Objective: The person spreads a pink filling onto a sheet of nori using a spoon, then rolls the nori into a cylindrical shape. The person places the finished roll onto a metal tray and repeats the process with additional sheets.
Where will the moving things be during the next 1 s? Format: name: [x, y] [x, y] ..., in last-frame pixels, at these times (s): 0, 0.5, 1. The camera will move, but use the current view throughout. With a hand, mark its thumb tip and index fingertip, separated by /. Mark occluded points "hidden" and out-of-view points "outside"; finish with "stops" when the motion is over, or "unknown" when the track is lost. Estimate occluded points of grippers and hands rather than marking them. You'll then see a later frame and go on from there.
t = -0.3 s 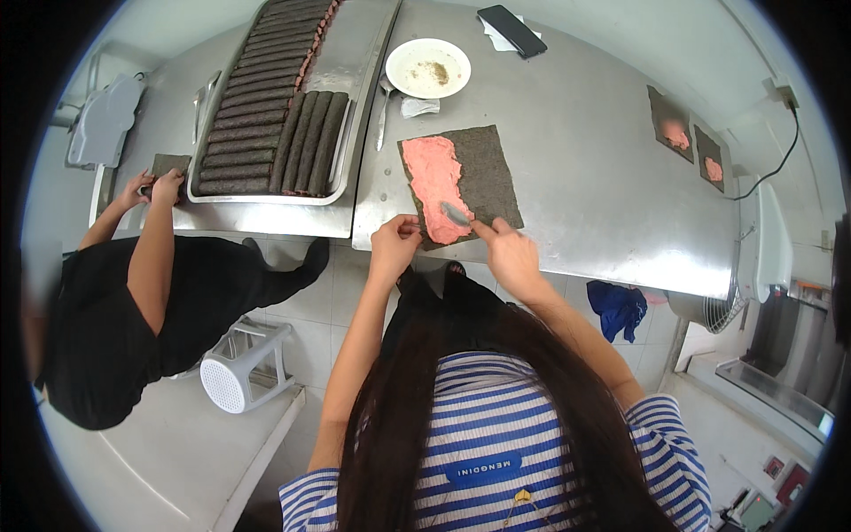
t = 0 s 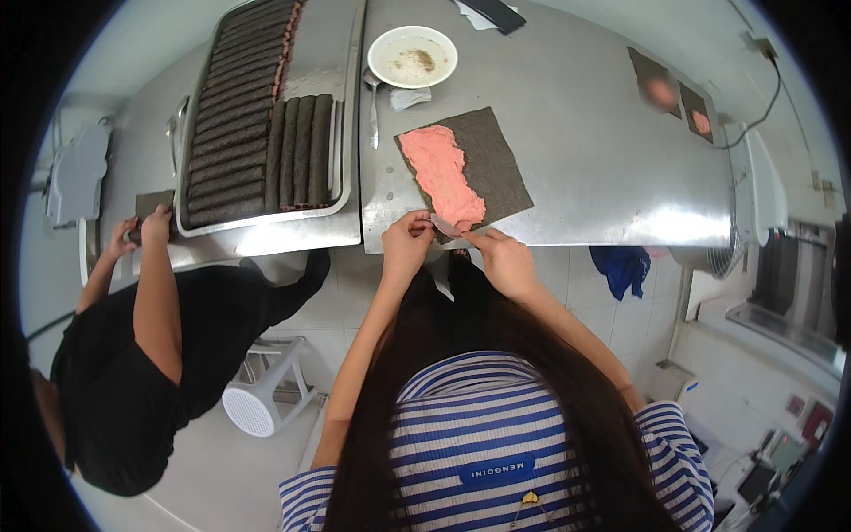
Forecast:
metal spreading spoon: [455, 233] [466, 214] [454, 194]
left hand: [430, 230]/[426, 215] [431, 229]/[428, 210] [425, 220]/[414, 190]
right hand: [486, 250]/[468, 233] [490, 231]/[471, 215] [479, 221]/[466, 206]

